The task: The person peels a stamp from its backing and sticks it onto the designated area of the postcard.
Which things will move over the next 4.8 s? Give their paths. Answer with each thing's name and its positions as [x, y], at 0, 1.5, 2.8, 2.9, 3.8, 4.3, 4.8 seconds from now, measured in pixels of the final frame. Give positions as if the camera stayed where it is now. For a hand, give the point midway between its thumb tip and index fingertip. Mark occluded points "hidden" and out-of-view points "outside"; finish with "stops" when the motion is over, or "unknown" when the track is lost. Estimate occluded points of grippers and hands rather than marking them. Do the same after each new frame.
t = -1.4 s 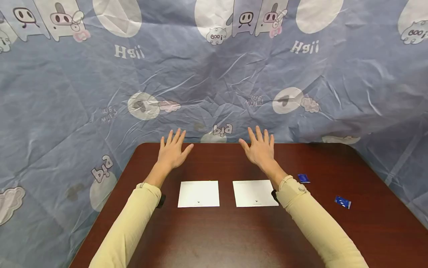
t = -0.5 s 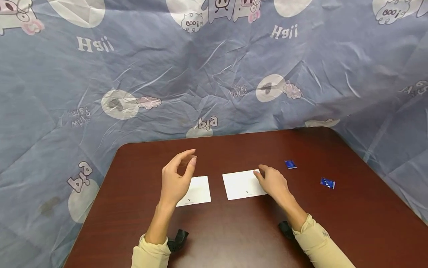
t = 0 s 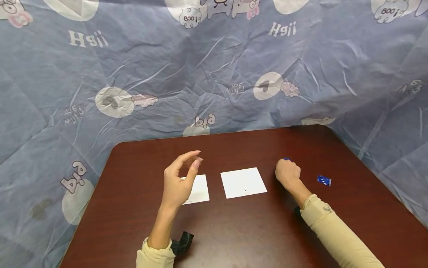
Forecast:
blue stamp: [288, 160] hidden [208, 165] stops
left hand: [203, 158] [216, 164] [212, 165] [211, 165] [211, 167] [212, 167] [215, 168]
right hand: [286, 168] [269, 165] [211, 168] [210, 168] [213, 168] stops

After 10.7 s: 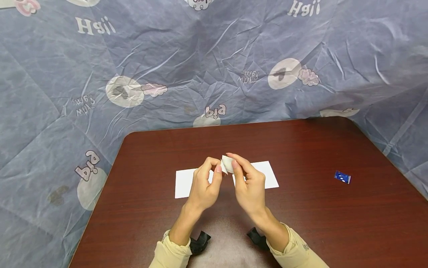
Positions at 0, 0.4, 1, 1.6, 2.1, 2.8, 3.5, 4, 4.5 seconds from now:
small white backing paper: [223, 167] [224, 168] [221, 163] [198, 145] [175, 140] [160, 142] [153, 149] [149, 157] [146, 168]
left hand: [226, 169] [226, 169] [220, 165] [200, 154] [180, 149] [166, 148] [159, 154] [154, 161] [151, 171]

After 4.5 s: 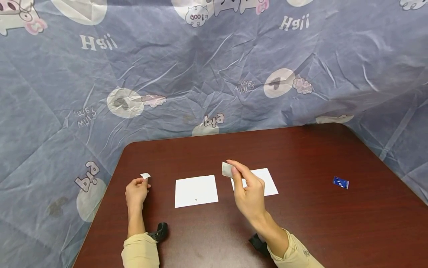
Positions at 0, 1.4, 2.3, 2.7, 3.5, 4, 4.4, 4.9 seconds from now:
left hand: [150, 179] [139, 165] [206, 165] [223, 170] stops
right hand: [235, 165] [233, 166] [233, 166] [233, 166] [229, 168] [227, 171] stops

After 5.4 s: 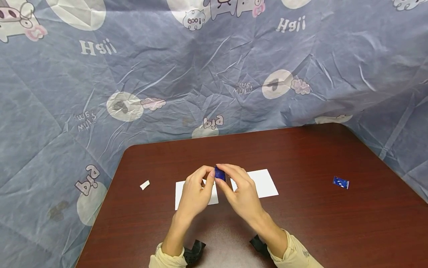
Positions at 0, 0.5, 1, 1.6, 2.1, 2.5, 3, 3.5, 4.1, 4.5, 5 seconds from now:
left hand: [220, 174] [219, 175] [218, 175] [217, 174] [213, 171] [212, 175] [211, 180] [211, 183] [211, 185] unknown

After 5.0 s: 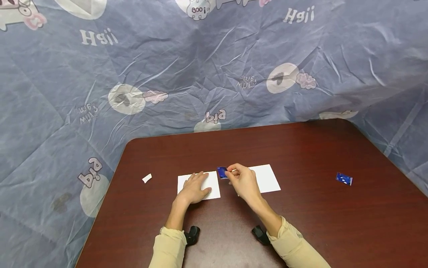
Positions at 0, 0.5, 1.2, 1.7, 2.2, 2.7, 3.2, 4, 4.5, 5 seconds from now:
blue stamp: [223, 173] [221, 174] [217, 175] [215, 176] stops
right hand: [231, 172] [228, 174] [223, 175] [221, 176] [218, 175] stops

